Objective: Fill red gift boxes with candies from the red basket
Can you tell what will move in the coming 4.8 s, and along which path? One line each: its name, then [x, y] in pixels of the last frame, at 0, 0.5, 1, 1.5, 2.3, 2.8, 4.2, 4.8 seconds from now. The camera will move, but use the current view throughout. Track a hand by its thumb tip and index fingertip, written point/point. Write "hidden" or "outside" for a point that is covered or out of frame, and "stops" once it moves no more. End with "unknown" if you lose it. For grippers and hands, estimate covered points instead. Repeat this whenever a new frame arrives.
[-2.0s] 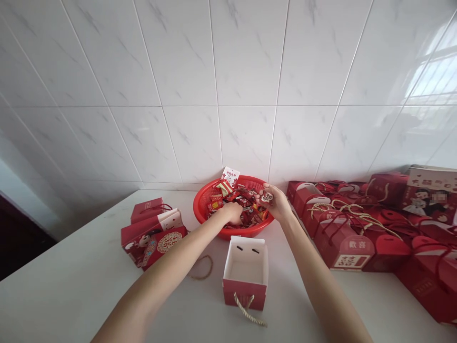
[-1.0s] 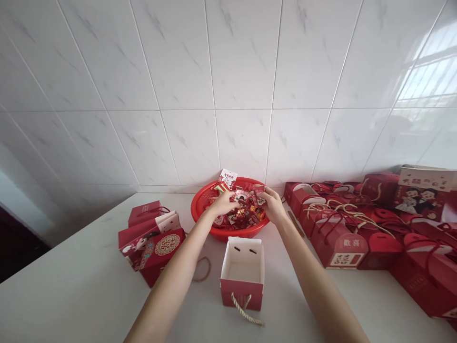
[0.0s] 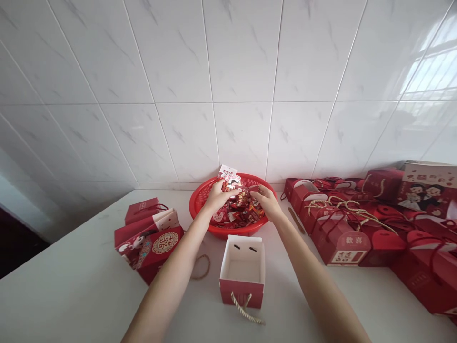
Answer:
handful of red and pink wrapped candies: [255, 193] [258, 189] [261, 188] [262, 188] [262, 188] [261, 188] [261, 188] [253, 217]
small bunch of red wrapped candies: hidden hidden hidden hidden hidden [236, 200] [223, 194] [224, 223]
left hand: [240, 190]/[235, 186] [225, 187]/[225, 184] [237, 211]/[240, 210] [243, 205]/[241, 203] [242, 203]/[242, 203] [238, 210]/[238, 208] [236, 202]/[233, 196] [224, 242]/[230, 233]
right hand: [249, 192]/[251, 191] [251, 191]/[256, 186] [255, 186]/[259, 185] [255, 186]/[259, 184] [255, 187]/[260, 184] [255, 187]/[259, 184] [254, 188]/[258, 184] [252, 227]/[247, 212]

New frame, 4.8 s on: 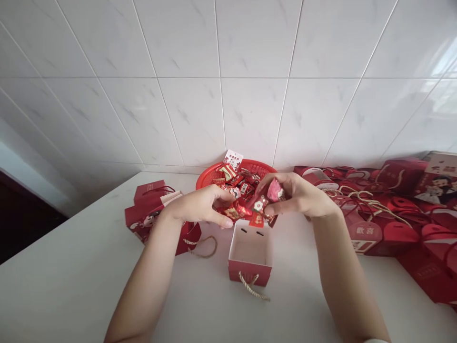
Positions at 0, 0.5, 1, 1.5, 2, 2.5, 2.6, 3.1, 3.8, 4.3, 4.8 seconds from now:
handful of red and pink wrapped candies: [266, 202] [260, 220] [262, 210] [249, 257] [249, 257] [249, 257] [249, 257] [249, 257] hidden hidden hidden
small bunch of red wrapped candies: [233, 207] [225, 217] [245, 229] [247, 260] [247, 260] [247, 260] [247, 260] hidden hidden hidden hidden
left hand: [233, 225]/[238, 217] [225, 229]/[226, 222] [242, 232]/[244, 219] [234, 246]/[235, 240] [231, 264]/[222, 251] [235, 249]/[238, 246] [235, 250]/[238, 241] [236, 254]/[229, 239] [245, 246]/[240, 238] [242, 251]/[248, 244] [243, 254]/[256, 247]
right hand: [264, 212]/[258, 197] [256, 235]/[252, 225] [250, 209]/[253, 207] [258, 219]/[247, 218] [254, 235]/[242, 225] [263, 245]/[252, 237] [263, 246]/[251, 237] [273, 244]/[265, 234] [275, 244]/[280, 242] [269, 256]/[256, 245] [273, 265]/[262, 259]

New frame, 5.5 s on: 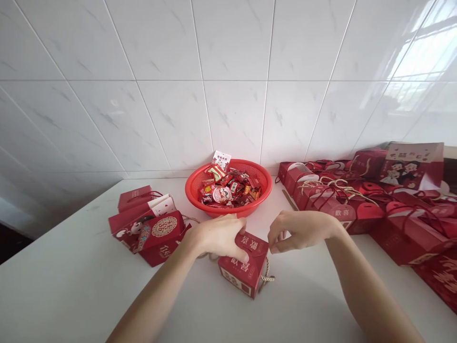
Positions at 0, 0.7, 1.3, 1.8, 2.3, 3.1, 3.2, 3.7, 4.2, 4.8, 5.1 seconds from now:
red gift box with gold rope handles and cream label: [244, 263] [245, 257] [256, 248] [266, 243] [263, 244] [266, 244] [266, 242] [271, 244] [284, 236] [389, 246] [387, 239]
left hand: [248, 262]/[240, 239] [251, 256]/[240, 235] [261, 243]/[247, 229] [270, 234]/[253, 228] [253, 229]/[248, 218] [271, 218]/[274, 200] [272, 217]/[271, 197] [267, 231]/[261, 237] [283, 229]/[278, 206] [278, 218]/[278, 215] [277, 223]/[278, 223]
right hand: [274, 254]/[270, 260] [280, 242]/[281, 245] [279, 223]/[275, 218] [275, 220]/[271, 208] [270, 245]/[266, 237] [266, 218]/[265, 203] [269, 215]/[265, 203] [267, 219]/[263, 207] [284, 198]/[285, 189] [397, 197]/[408, 197] [397, 211]/[401, 211]

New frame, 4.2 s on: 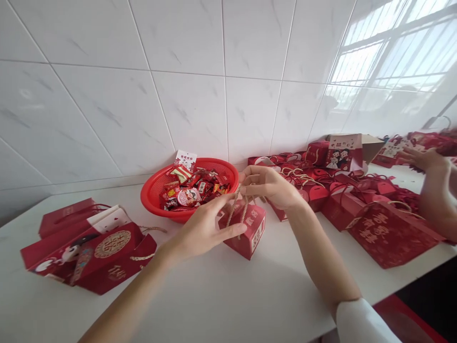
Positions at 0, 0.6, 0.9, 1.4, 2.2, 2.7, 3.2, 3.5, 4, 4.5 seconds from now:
red gift box with gold rope handles and cream label: [245, 229] [329, 220] stops
red gift box with round gold emblem: [114, 258] [114, 258] [114, 258] [114, 258] [115, 261] [115, 279] [169, 287] [191, 262] [205, 243] [207, 241]
left hand: [244, 222]/[240, 201] [236, 213]/[238, 210] [236, 218]/[238, 218] [239, 231]/[244, 232] [139, 235]/[128, 235] [144, 246]/[134, 243] [170, 236]/[176, 232] [200, 245]/[203, 244] [194, 266]/[185, 263] [191, 257]/[207, 259]
right hand: [241, 192]/[242, 184] [330, 179]/[337, 178] [333, 191]/[336, 191] [311, 217]/[313, 218] [243, 245]/[247, 253] [145, 278]/[146, 263] [207, 251]/[202, 263] [225, 242]/[226, 254] [228, 243]/[234, 246] [215, 235]/[216, 242]

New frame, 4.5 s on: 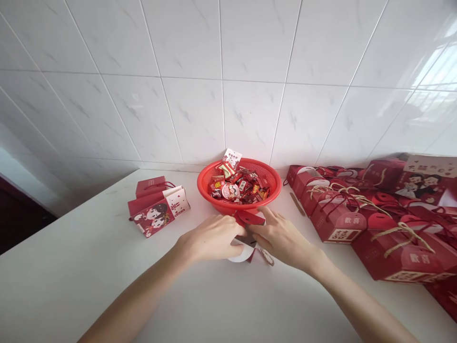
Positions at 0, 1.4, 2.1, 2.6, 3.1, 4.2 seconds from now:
left hand: [236, 245]/[247, 251] [237, 252]/[225, 233] [232, 190]/[227, 194] [247, 206]/[244, 200] [247, 203]/[249, 201] [250, 181]/[252, 181]
right hand: [257, 232]/[255, 239] [261, 235]/[260, 217] [284, 207]/[280, 208] [258, 178]/[255, 179] [259, 181]/[255, 182] [262, 179]/[259, 177]

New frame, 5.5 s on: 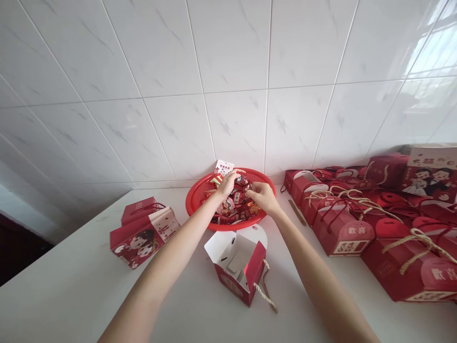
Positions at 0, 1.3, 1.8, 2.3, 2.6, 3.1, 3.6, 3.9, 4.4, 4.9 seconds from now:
handful of red wrapped candies: [248, 191] [255, 187] [260, 187] [257, 186] [260, 188] [264, 184] stops
left hand: [240, 176]/[245, 177] [236, 217]/[235, 212] [249, 188]/[244, 182] [253, 181]/[251, 184] [247, 175]/[251, 181] [251, 210]/[252, 206] [255, 213]/[253, 201] [254, 212]/[252, 202] [236, 187]/[239, 176] [243, 190]/[248, 187]
right hand: [246, 193]/[256, 195] [249, 184]/[255, 185] [259, 178]/[260, 181] [253, 180]/[257, 180] [256, 178]/[258, 179] [265, 175]/[269, 178] stops

